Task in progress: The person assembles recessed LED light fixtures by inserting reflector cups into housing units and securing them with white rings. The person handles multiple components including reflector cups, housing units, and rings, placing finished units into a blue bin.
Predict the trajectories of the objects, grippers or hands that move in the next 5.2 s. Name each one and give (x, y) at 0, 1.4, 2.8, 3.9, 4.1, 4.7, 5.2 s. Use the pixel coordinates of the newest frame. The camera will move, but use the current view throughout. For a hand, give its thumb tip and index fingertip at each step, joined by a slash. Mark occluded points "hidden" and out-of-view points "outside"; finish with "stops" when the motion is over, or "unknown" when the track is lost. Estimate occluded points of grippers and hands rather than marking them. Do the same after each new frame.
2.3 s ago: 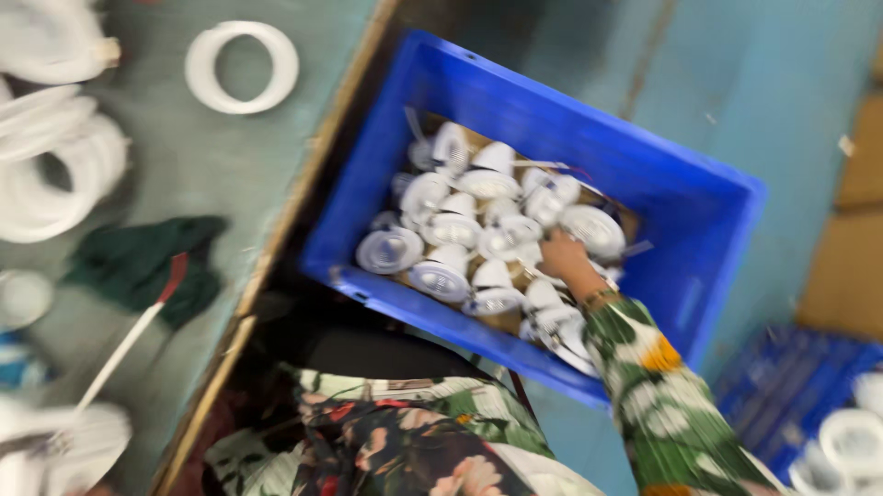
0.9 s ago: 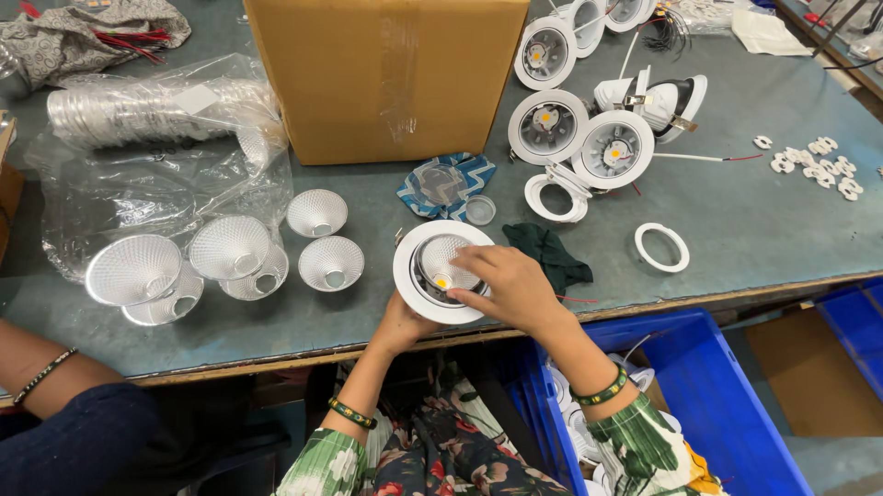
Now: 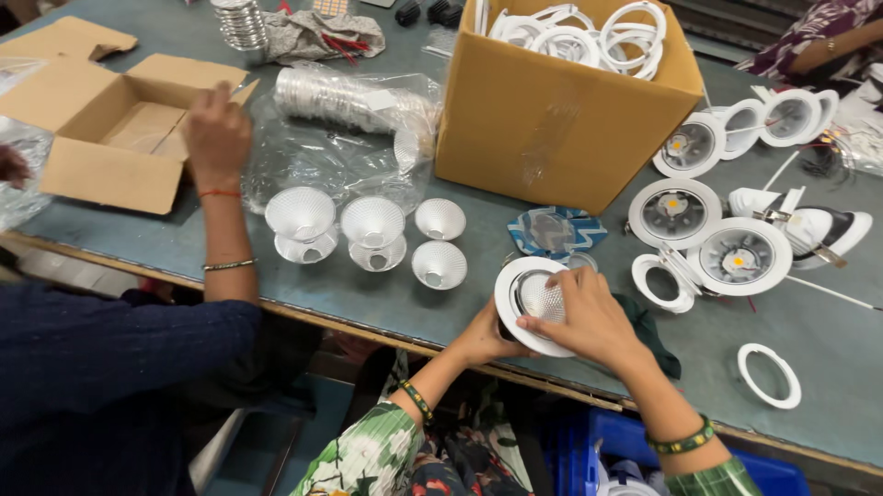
white LED housing with wire: (541, 306) (524, 305) (537, 330) (528, 317) (527, 312) (508, 280) (514, 284)
silver reflector cup: (544, 298) (525, 300) (542, 325) (542, 311) (589, 285) (612, 352) (528, 384)
left hand: (536, 356)/(522, 280) (514, 355)/(514, 310) (517, 373)/(512, 297) (507, 363)/(504, 306) (513, 357)/(501, 299) (502, 321)/(491, 298) (500, 374)/(517, 356)
right hand: (522, 325)/(553, 286) (512, 328)/(512, 277) (536, 347)/(528, 294) (534, 341)/(537, 286) (598, 316)/(595, 261) (653, 371)/(621, 346) (531, 414)/(550, 358)

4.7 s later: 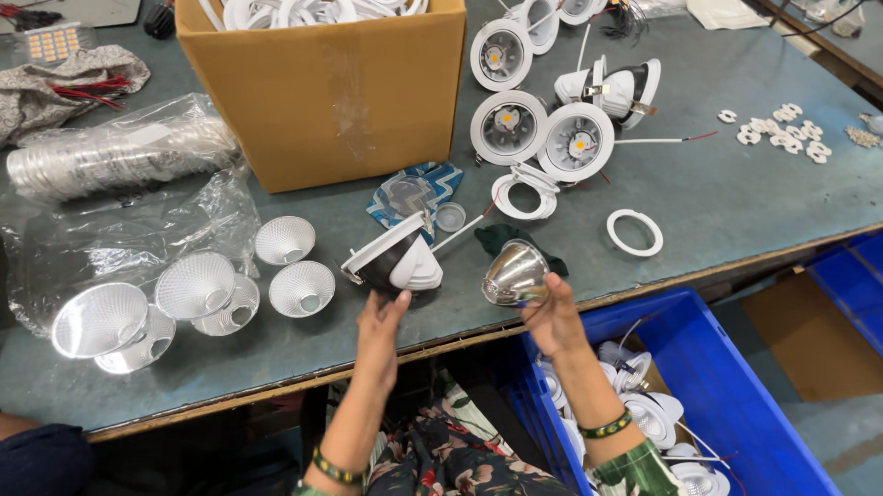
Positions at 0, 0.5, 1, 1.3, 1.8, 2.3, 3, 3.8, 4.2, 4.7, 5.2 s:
silver reflector cup: (516, 274) (452, 346) (428, 375) (437, 386) (442, 389) (444, 392) (453, 391) (460, 401) (464, 407) (465, 411) (471, 396)
clear round lens: hidden (454, 344) (472, 357) (468, 383) (467, 385) (469, 387) (462, 400) (465, 420) (467, 422) (465, 416) (474, 396)
left hand: (410, 298)/(394, 280) (423, 351)/(437, 324) (455, 418)/(415, 351) (466, 439)/(438, 366) (471, 442)/(445, 368) (473, 447)/(450, 372) (458, 422)/(438, 360) (462, 433)/(451, 377) (472, 436)/(442, 371) (473, 437)/(441, 385) (461, 399)/(458, 376)
right hand: (552, 275)/(522, 265) (462, 373)/(460, 313) (472, 400)/(473, 317) (476, 418)/(462, 336) (473, 429)/(459, 345) (475, 432)/(460, 347) (460, 425)/(466, 363) (466, 424)/(464, 393) (463, 420)/(465, 387) (467, 384)/(456, 374) (513, 360)/(474, 363)

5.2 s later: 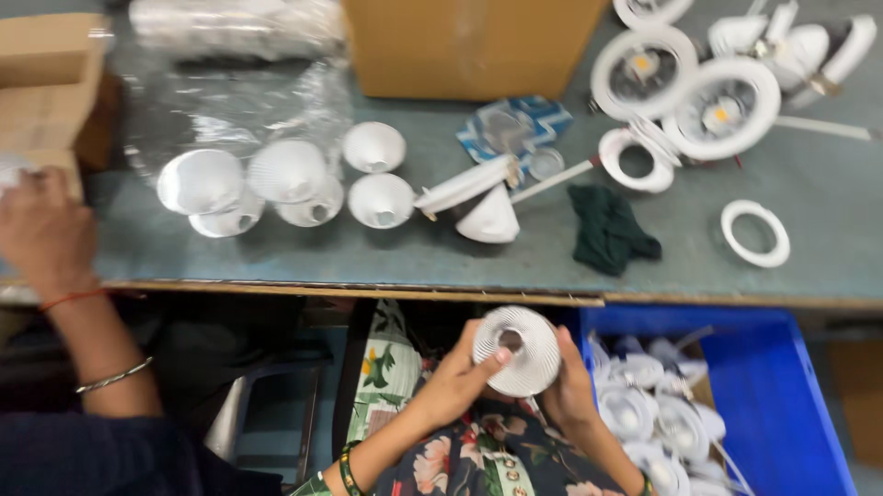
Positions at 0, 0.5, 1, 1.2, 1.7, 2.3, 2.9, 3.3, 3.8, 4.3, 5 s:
white LED housing with wire: (473, 201) (473, 201) (473, 201) (473, 201) (473, 201) (473, 201) (473, 201) (473, 201) (468, 197) (467, 199) (521, 270)
silver reflector cup: (516, 351) (498, 348) (438, 197) (416, 76) (425, 113) stops
silver reflector cup: (374, 147) (374, 147) (374, 147) (374, 147) (374, 147) (387, 147) (484, 272) (511, 326) (403, 314) (427, 306) (544, 269)
left hand: (506, 351)/(506, 329) (507, 382)/(496, 301) (454, 235)/(427, 160) (446, 109)/(404, 45) (442, 131)/(396, 76) (407, 163)/(368, 97) (444, 264)/(464, 228) (494, 364)/(480, 280) (364, 300)/(393, 271) (401, 309)/(408, 262) (520, 313)/(531, 230)
right hand: (565, 330)/(522, 320) (536, 331)/(513, 318) (563, 285)/(555, 266) (556, 242)/(562, 234) (536, 254)/(542, 246) (539, 253)/(542, 252) (563, 276)/(534, 229) (555, 285)/(501, 245) (456, 240)/(518, 173) (456, 241)/(515, 173) (495, 300)/(531, 243)

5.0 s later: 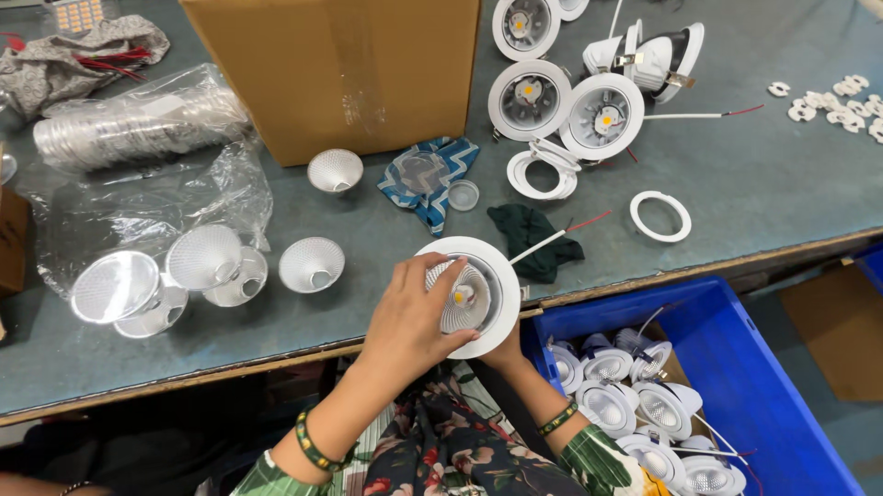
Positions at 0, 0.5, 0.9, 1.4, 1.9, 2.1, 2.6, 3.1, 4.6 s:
left hand: (469, 339)/(459, 258) (464, 341)/(466, 266) (478, 343)/(456, 265) (469, 337)/(442, 270) (471, 342)/(451, 276) (472, 340)/(451, 276) (471, 339)/(450, 273) (470, 343)/(449, 275) (465, 334)/(467, 269)

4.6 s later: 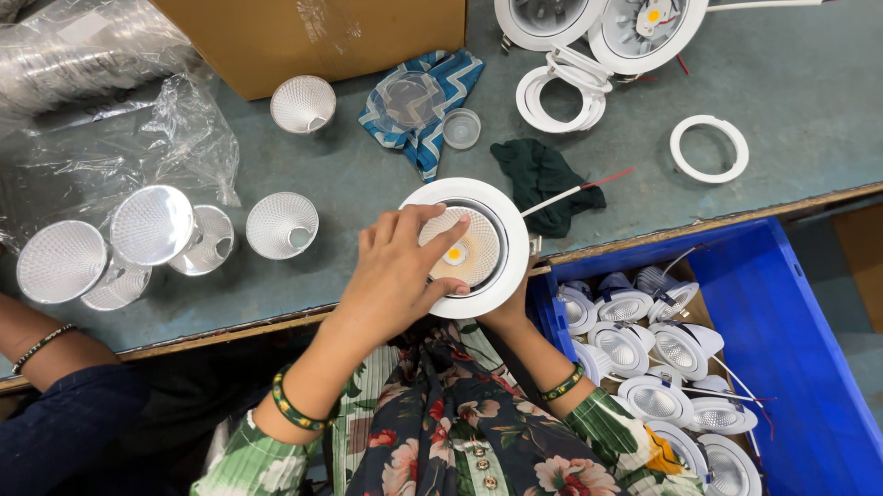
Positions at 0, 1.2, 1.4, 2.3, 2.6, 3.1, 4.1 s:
white LED housing with wire: (462, 248) (472, 258) (467, 266) (478, 240) (480, 241) (475, 236) (488, 229)
silver reflector cup: (461, 248) (472, 255) (467, 263) (478, 237) (478, 237) (475, 233) (485, 233)
left hand: (463, 293)/(465, 220) (450, 235)/(441, 209) (443, 240)/(433, 215) (445, 231)/(441, 196) (450, 234)/(445, 194) (445, 228)/(440, 192) (481, 274)/(466, 222)
right hand: (445, 288)/(484, 224) (478, 301)/(484, 262) (477, 304)/(476, 269) (484, 288)/(493, 241) (483, 289)/(493, 243) (478, 285)/(491, 238) (489, 295)/(477, 265)

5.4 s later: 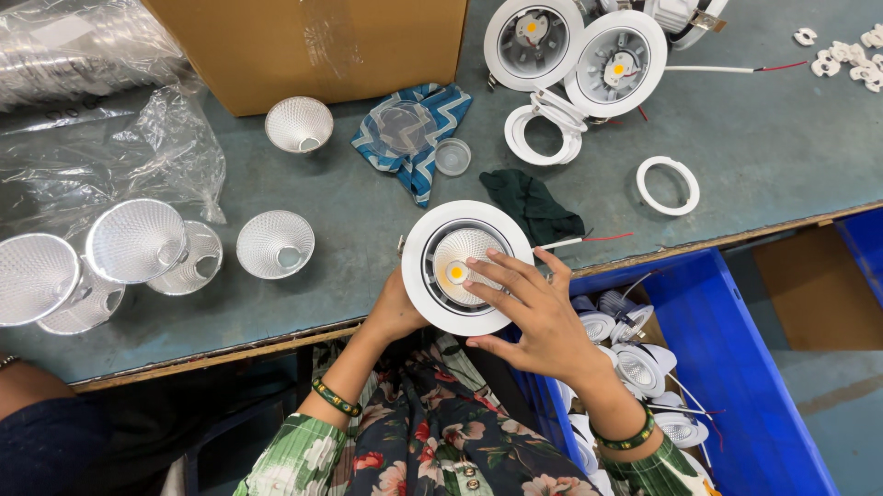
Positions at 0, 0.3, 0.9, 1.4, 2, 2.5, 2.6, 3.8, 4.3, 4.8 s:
white LED housing with wire: (468, 267) (467, 268) (436, 266) (437, 260) (392, 253) (433, 259) (446, 257) (499, 222) (491, 233) (470, 252)
silver reflector cup: (469, 266) (468, 266) (441, 265) (442, 258) (396, 255) (436, 257) (449, 256) (501, 219) (492, 231) (477, 246)
white retaining ring: (668, 185) (668, 185) (668, 185) (632, 183) (629, 190) (613, 203) (611, 201) (505, 201) (496, 218) (472, 255)
left hand: (457, 308)/(444, 258) (456, 308)/(443, 256) (427, 299)/(420, 265) (428, 300)/(419, 261) (433, 281)/(423, 240) (427, 295)/(416, 251) (435, 295)/(425, 251) (493, 274)/(451, 185) (489, 283)/(469, 200) (469, 297)/(459, 235)
right hand: (468, 345)/(465, 286) (475, 348)/(479, 284) (634, 235)/(650, 212) (623, 206)/(619, 193) (558, 194)/(615, 140) (561, 216)/(606, 158) (569, 219)/(614, 160) (521, 216)/(500, 145) (509, 237)/(499, 163) (479, 299)/(469, 200)

